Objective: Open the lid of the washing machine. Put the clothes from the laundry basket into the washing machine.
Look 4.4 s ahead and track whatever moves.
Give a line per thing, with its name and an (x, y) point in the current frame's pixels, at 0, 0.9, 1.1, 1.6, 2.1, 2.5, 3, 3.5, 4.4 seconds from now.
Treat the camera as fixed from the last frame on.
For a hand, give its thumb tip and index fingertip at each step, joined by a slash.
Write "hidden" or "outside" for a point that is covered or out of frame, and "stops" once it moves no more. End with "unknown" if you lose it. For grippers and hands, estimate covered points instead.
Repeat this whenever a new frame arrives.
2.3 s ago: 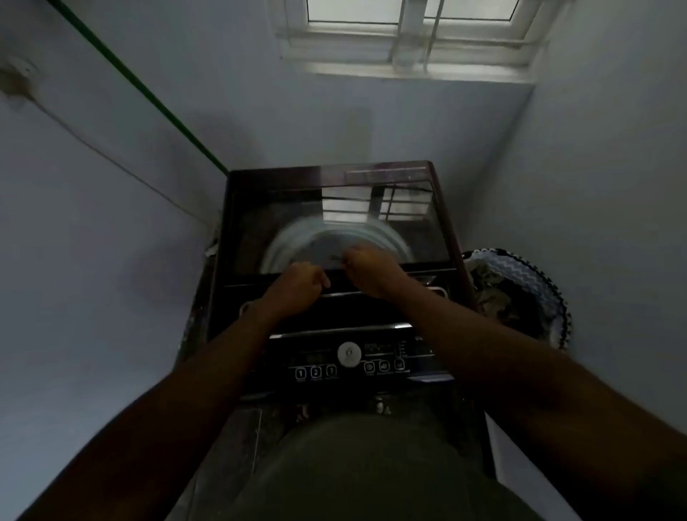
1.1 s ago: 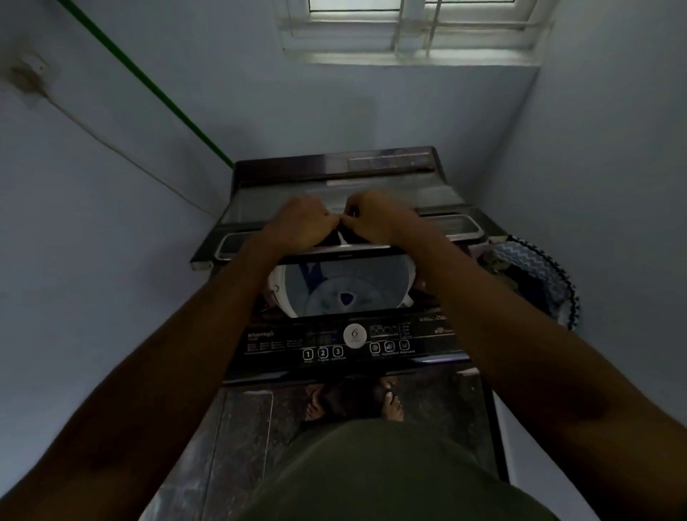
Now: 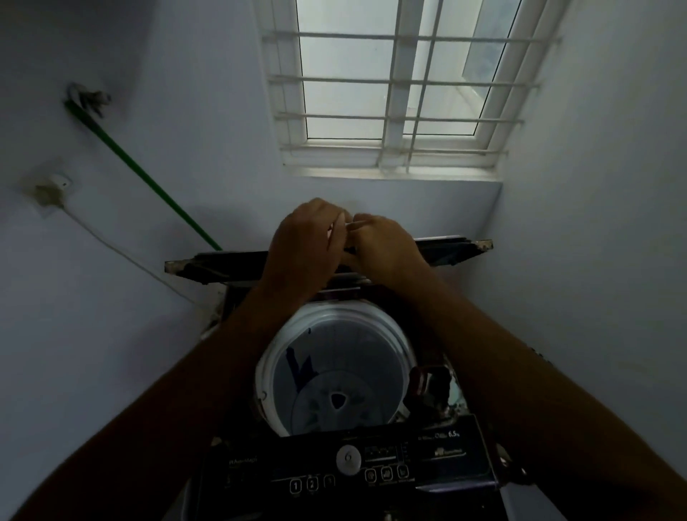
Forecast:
black washing machine lid with glass panel: (331, 263) (327, 224) (328, 218) (327, 212) (327, 213) (326, 213) (321, 205) stops
left hand: (337, 216)/(342, 223) (324, 170)/(320, 146) (322, 160)/(322, 140) (324, 147)/(323, 136) (322, 172)/(316, 130) (315, 182)/(317, 135) (330, 175)/(339, 162) (397, 305)/(415, 305) (494, 356)/(496, 354)
right hand: (326, 249)/(337, 249) (337, 174)/(334, 151) (332, 166)/(331, 142) (334, 175)/(337, 127) (332, 185)/(335, 132) (327, 185)/(334, 132) (361, 202)/(359, 188) (445, 307)/(447, 304) (516, 385)/(511, 391)

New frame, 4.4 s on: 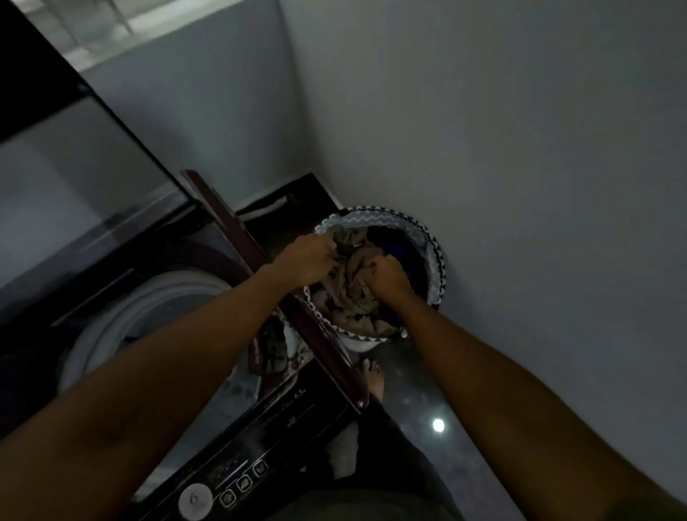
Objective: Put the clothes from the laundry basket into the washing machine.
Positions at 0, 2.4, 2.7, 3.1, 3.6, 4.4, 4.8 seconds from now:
khaki garment with white label: (352, 281) (227, 274) (209, 291) (204, 338) (213, 364) (192, 360) (192, 360)
left hand: (328, 262)/(332, 254) (144, 324)/(99, 281) (67, 342)/(40, 314) (107, 375)/(90, 341) (149, 393)/(147, 384) (214, 296)/(216, 289) (312, 257)/(312, 257)
right hand: (367, 272)/(366, 278) (120, 297)/(114, 292) (190, 343)/(172, 310) (134, 342)/(137, 339) (137, 394)/(140, 392) (225, 282)/(221, 280) (336, 253)/(334, 255)

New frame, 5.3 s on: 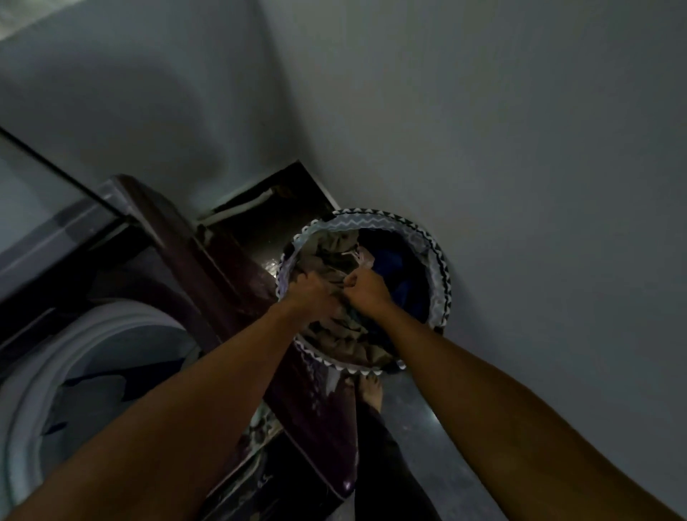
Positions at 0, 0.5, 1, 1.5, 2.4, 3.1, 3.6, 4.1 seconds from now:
beige khaki trousers: (334, 288) (332, 277) (335, 279) (332, 295) (318, 276) (269, 246) (163, 310) outside
left hand: (340, 302)/(326, 290) (333, 286)/(327, 270) (333, 272)/(325, 253) (339, 289)/(332, 287) (352, 285)/(311, 223) (291, 203)/(282, 183) (166, 228)/(160, 238) (9, 381)/outside
right hand: (346, 288)/(345, 292) (323, 276)/(331, 252) (328, 256)/(333, 263) (341, 241)/(350, 249) (335, 209)/(333, 229) (299, 113)/(292, 141) (262, 286)/(247, 240) (86, 294)/(68, 324)

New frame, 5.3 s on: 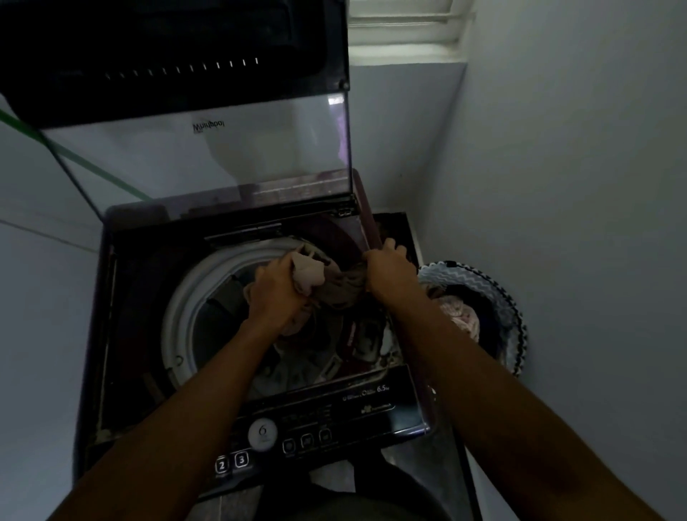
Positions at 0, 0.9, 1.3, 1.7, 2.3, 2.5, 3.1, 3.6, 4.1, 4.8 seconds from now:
beige khaki trousers: (317, 288) (243, 298) (241, 303) (250, 325) (248, 301) (251, 308) (274, 325) stops
dark blue striped shirt: (435, 356) (435, 356) (435, 356) (435, 356) (435, 356) (435, 356) (435, 356) (435, 356) (435, 356) (423, 342)
left hand: (316, 285)/(301, 268) (225, 288)/(219, 274) (210, 305)/(207, 292) (230, 303)/(227, 295) (231, 289)/(203, 263) (231, 286)/(208, 268) (243, 297)/(238, 275) (326, 255)/(328, 249) (418, 271)/(425, 266) (445, 300)/(447, 295)
right hand: (373, 273)/(369, 261) (258, 284)/(244, 260) (287, 288)/(291, 278) (243, 331)/(226, 286) (226, 288)/(234, 274) (235, 298)/(240, 289) (270, 288)/(271, 291) (337, 248)/(333, 248) (438, 285)/(437, 290) (424, 353)/(430, 351)

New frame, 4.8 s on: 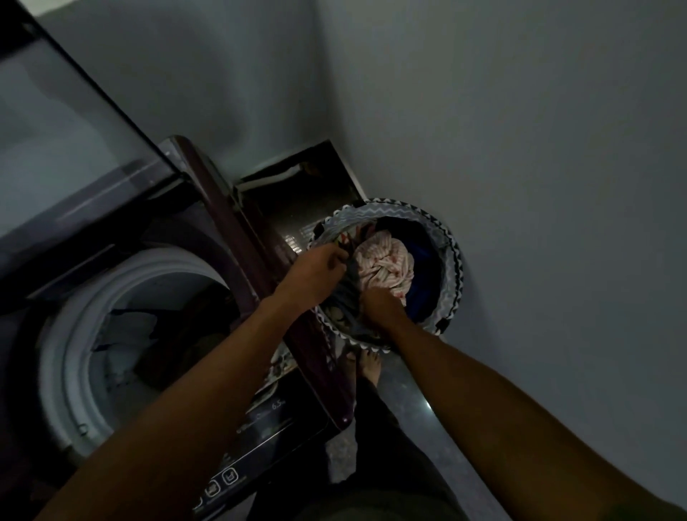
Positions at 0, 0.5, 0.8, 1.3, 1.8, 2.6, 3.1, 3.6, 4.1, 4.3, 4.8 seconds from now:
dark blue striped shirt: (354, 301) (368, 275) (367, 264) (353, 263) (338, 235) (300, 228) (299, 249) (160, 286) (163, 325) (172, 333) (162, 333)
pink striped garment with red flowers: (384, 265) (384, 265) (384, 265) (384, 265) hidden hidden hidden hidden (244, 250) (238, 253) (222, 258)
left hand: (342, 264)/(346, 254) (359, 295)/(341, 232) (345, 265)/(350, 239) (315, 231)/(328, 219) (342, 250)/(310, 195) (254, 210)/(271, 212) (248, 207)/(241, 191) (46, 212)/(40, 184) (92, 325)/(93, 295) (115, 338)/(111, 302) (148, 335)/(130, 313)
right hand: (356, 313)/(364, 307) (364, 223)/(362, 233) (357, 211)/(370, 215) (360, 253)/(348, 223) (344, 205)/(349, 203) (316, 189)/(318, 189) (320, 204)/(313, 211) (207, 215)/(210, 231) (135, 312)/(134, 311) (150, 323)/(154, 303) (142, 322)/(162, 311)

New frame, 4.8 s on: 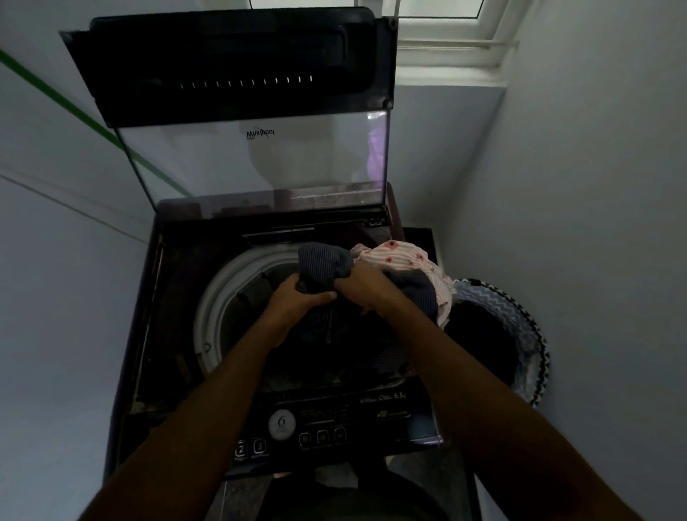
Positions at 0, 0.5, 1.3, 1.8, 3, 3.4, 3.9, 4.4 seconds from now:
dark blue striped shirt: (343, 299) (343, 300) (243, 306) (270, 357) hidden hidden hidden hidden
pink striped garment with red flowers: (410, 269) (399, 269) (350, 286) (369, 292) (364, 283) (309, 321) (298, 335) (317, 325)
left hand: (337, 295)/(319, 276) (322, 305)/(321, 284) (239, 314)/(227, 297) (268, 321)/(267, 302) (370, 300)/(359, 269) (301, 292)/(295, 264) (280, 318)/(279, 295) (348, 293)/(357, 272)
right hand: (336, 284)/(343, 285) (372, 270)/(389, 256) (256, 293)/(265, 280) (290, 306)/(298, 310) (362, 271)/(359, 274) (294, 280)/(288, 277) (277, 314)/(278, 313) (349, 280)/(355, 287)

